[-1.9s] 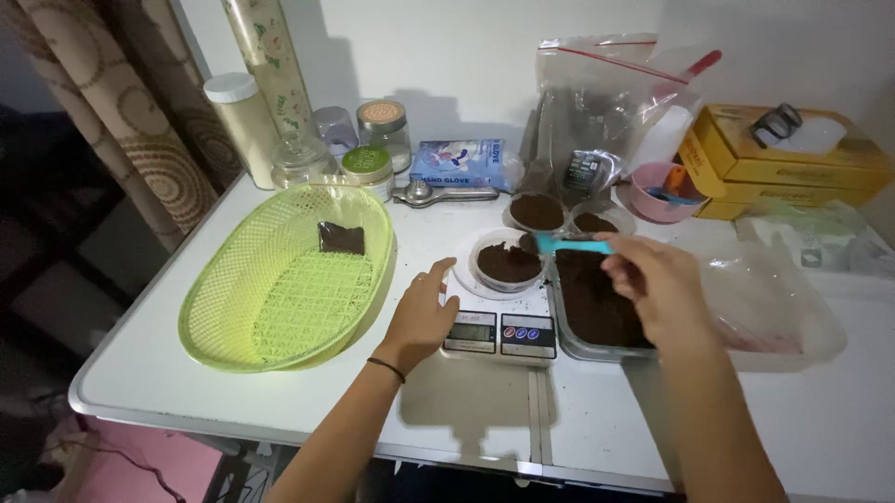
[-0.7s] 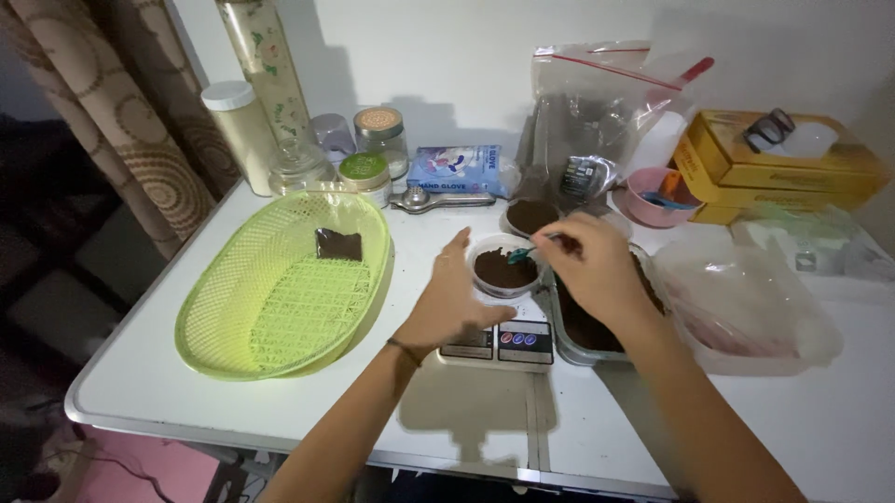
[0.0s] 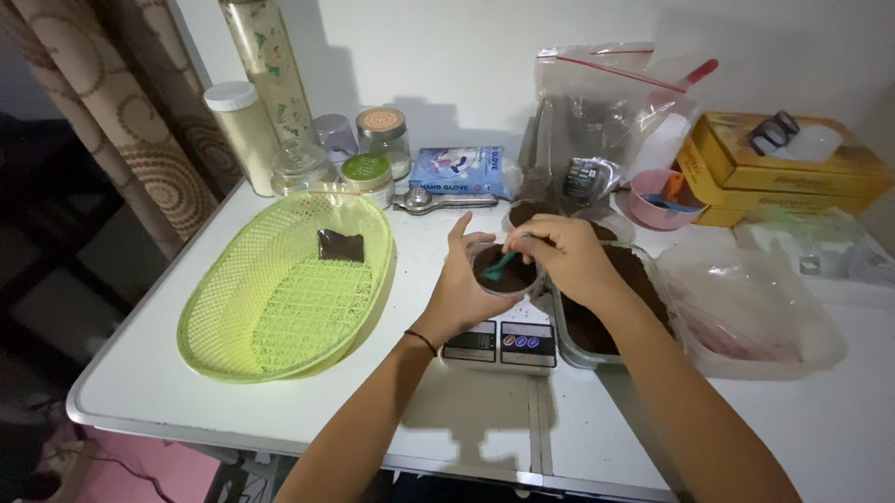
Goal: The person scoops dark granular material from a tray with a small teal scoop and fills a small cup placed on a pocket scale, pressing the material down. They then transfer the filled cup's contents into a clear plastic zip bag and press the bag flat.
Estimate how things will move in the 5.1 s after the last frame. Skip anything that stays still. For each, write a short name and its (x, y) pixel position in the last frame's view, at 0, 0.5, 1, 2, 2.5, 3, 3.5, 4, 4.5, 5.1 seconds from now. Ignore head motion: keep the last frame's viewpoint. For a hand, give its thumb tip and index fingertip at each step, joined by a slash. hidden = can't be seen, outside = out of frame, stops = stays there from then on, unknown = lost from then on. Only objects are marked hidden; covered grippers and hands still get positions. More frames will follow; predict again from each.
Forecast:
small teal scoop: (503, 261) (523, 262) (515, 263) (512, 269) (523, 265) (518, 259) (552, 235) (587, 231) (608, 248) (635, 246)
left hand: (519, 299)/(465, 215) (517, 297)/(462, 215) (527, 305)/(470, 214) (521, 302)/(469, 218) (520, 299)/(471, 215) (522, 305)/(473, 219) (473, 230)/(436, 198) (442, 233)/(432, 218) (440, 234)/(434, 229) (446, 240)/(433, 235)
right hand: (515, 233)/(507, 244) (529, 227)/(517, 234) (521, 239)/(508, 244) (522, 252)/(514, 256) (536, 233)/(525, 240) (528, 241)/(521, 245) (574, 215)/(558, 218) (632, 206)/(605, 215) (628, 224)/(616, 235) (675, 211)/(663, 219)

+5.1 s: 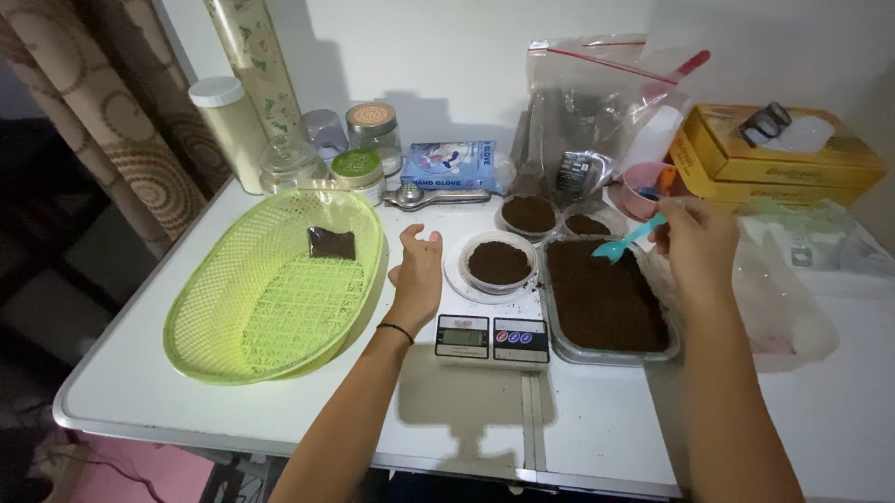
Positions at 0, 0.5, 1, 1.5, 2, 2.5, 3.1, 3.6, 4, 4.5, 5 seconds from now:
small teal scoop: (628, 239) (590, 221) (571, 214) (643, 217) (624, 226) (591, 253) (566, 224) (618, 230) (618, 245) (625, 233) (559, 228)
left hand: (437, 236)/(425, 232) (433, 230)/(424, 227) (435, 233)/(423, 230) (439, 238)/(426, 237) (442, 245)/(424, 234) (434, 239)/(421, 234) (440, 243)/(423, 234) (443, 250)/(423, 236) (442, 249)/(422, 237) (441, 251)/(422, 237) (477, 261)/(442, 225)
right hand: (667, 203)/(655, 211) (638, 204)/(624, 202) (593, 208)/(583, 209) (684, 198)/(668, 204) (645, 204)/(642, 207) (599, 229)/(598, 246) (616, 211)/(598, 206) (643, 214)/(634, 210) (633, 220)/(621, 230) (669, 204)/(651, 212) (587, 222)/(571, 217)

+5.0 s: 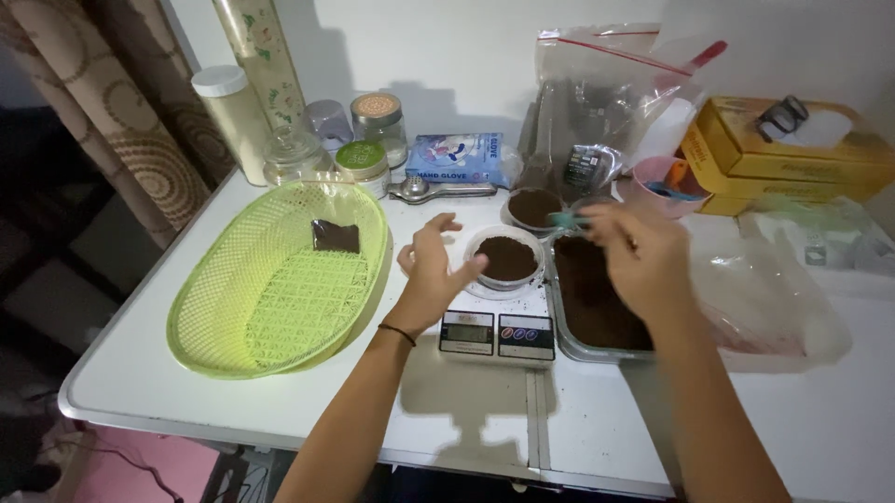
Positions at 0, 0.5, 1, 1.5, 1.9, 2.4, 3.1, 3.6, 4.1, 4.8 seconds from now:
small teal scoop: (571, 221) (516, 257) (520, 248) (540, 242) (577, 226) (635, 216) (622, 240) (638, 237) (574, 224) (632, 208)
left hand: (486, 254)/(450, 217) (513, 286)/(476, 224) (507, 286)/(477, 224) (510, 292)/(470, 217) (470, 247)/(457, 209) (458, 244)/(452, 208) (463, 240)/(459, 210) (460, 240)/(454, 215) (468, 237)/(460, 217) (468, 241)/(460, 217)
right hand: (599, 216)/(583, 210) (536, 252)/(527, 249) (541, 247)/(528, 240) (555, 229)/(549, 227) (604, 211)/(592, 212) (678, 194)/(666, 198) (647, 218)/(638, 216) (662, 208)/(650, 220) (619, 217)/(602, 210) (691, 197)/(674, 195)

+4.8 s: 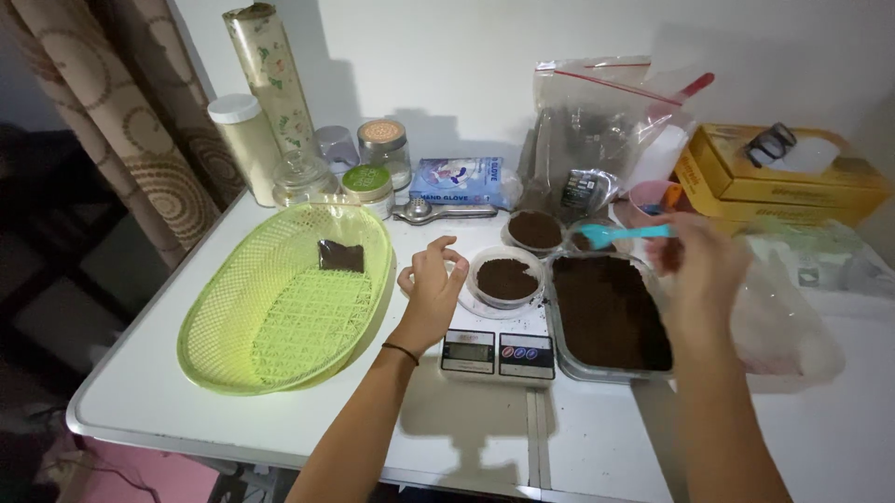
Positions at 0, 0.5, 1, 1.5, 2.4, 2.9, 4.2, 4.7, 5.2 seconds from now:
small teal scoop: (622, 233) (523, 259) (521, 272) (506, 272) (555, 254) (546, 255) (519, 272) (536, 251) (537, 246)
left hand: (465, 264)/(458, 241) (504, 294)/(474, 245) (507, 304)/(477, 248) (508, 305)/(477, 249) (476, 266)/(470, 238) (474, 266)/(470, 241) (514, 311)/(480, 253) (523, 296)/(478, 242) (518, 294)/(473, 240)
right hand: (678, 223)/(662, 221) (545, 265)/(536, 260) (532, 270)/(522, 269) (523, 280)/(510, 280) (582, 240)/(566, 246) (568, 247)/(555, 245) (542, 269)/(530, 269) (567, 248)/(554, 243) (576, 246)/(561, 240)

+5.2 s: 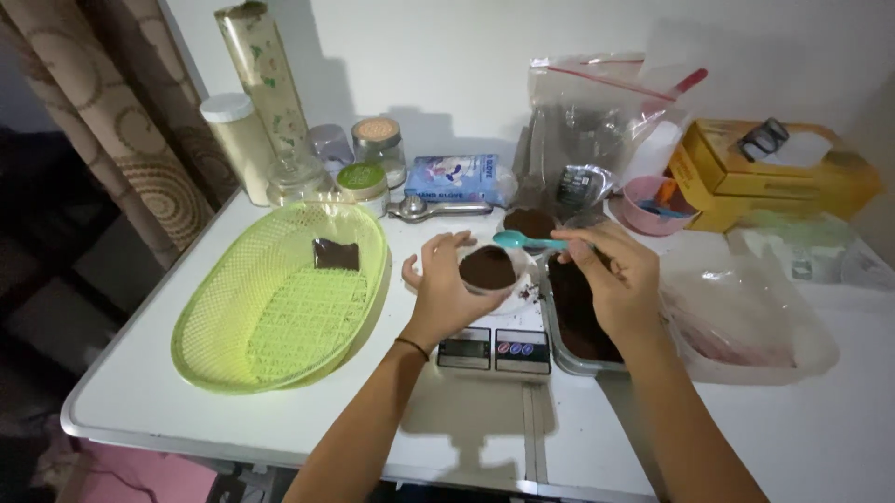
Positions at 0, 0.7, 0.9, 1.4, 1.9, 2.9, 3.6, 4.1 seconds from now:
small teal scoop: (531, 242) (536, 242) (541, 240) (567, 239) (542, 247) (531, 276) (629, 232) (542, 251)
left hand: (513, 290)/(469, 237) (520, 307)/(477, 240) (496, 297)/(452, 223) (389, 245)/(435, 228) (378, 242)/(424, 224) (425, 249)/(447, 232) (432, 254)/(454, 237) (475, 274)/(462, 241)
right hand: (570, 241)/(556, 235) (573, 239)/(560, 236) (578, 235)/(563, 228) (603, 232)/(594, 212) (568, 252)/(563, 239) (564, 255)/(552, 256) (691, 225)/(673, 219) (577, 247)/(573, 235)

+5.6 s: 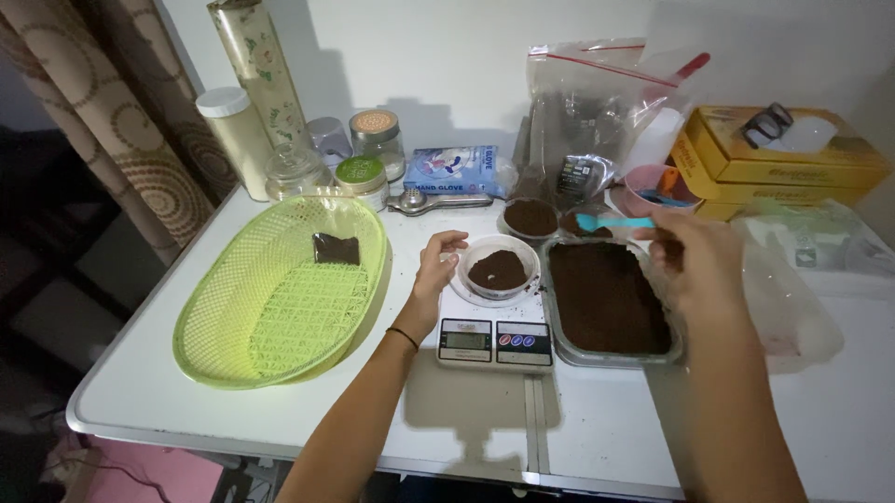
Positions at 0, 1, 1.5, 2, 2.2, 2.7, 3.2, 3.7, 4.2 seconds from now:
small teal scoop: (615, 222) (647, 225) (651, 227) (571, 236) (547, 249) (548, 249) (556, 244) stops
right hand: (666, 214)/(653, 213) (700, 209)/(691, 210) (699, 206)/(687, 204) (613, 224)/(607, 221) (577, 238)/(572, 231) (579, 238)/(573, 231) (589, 234)/(581, 226) stops

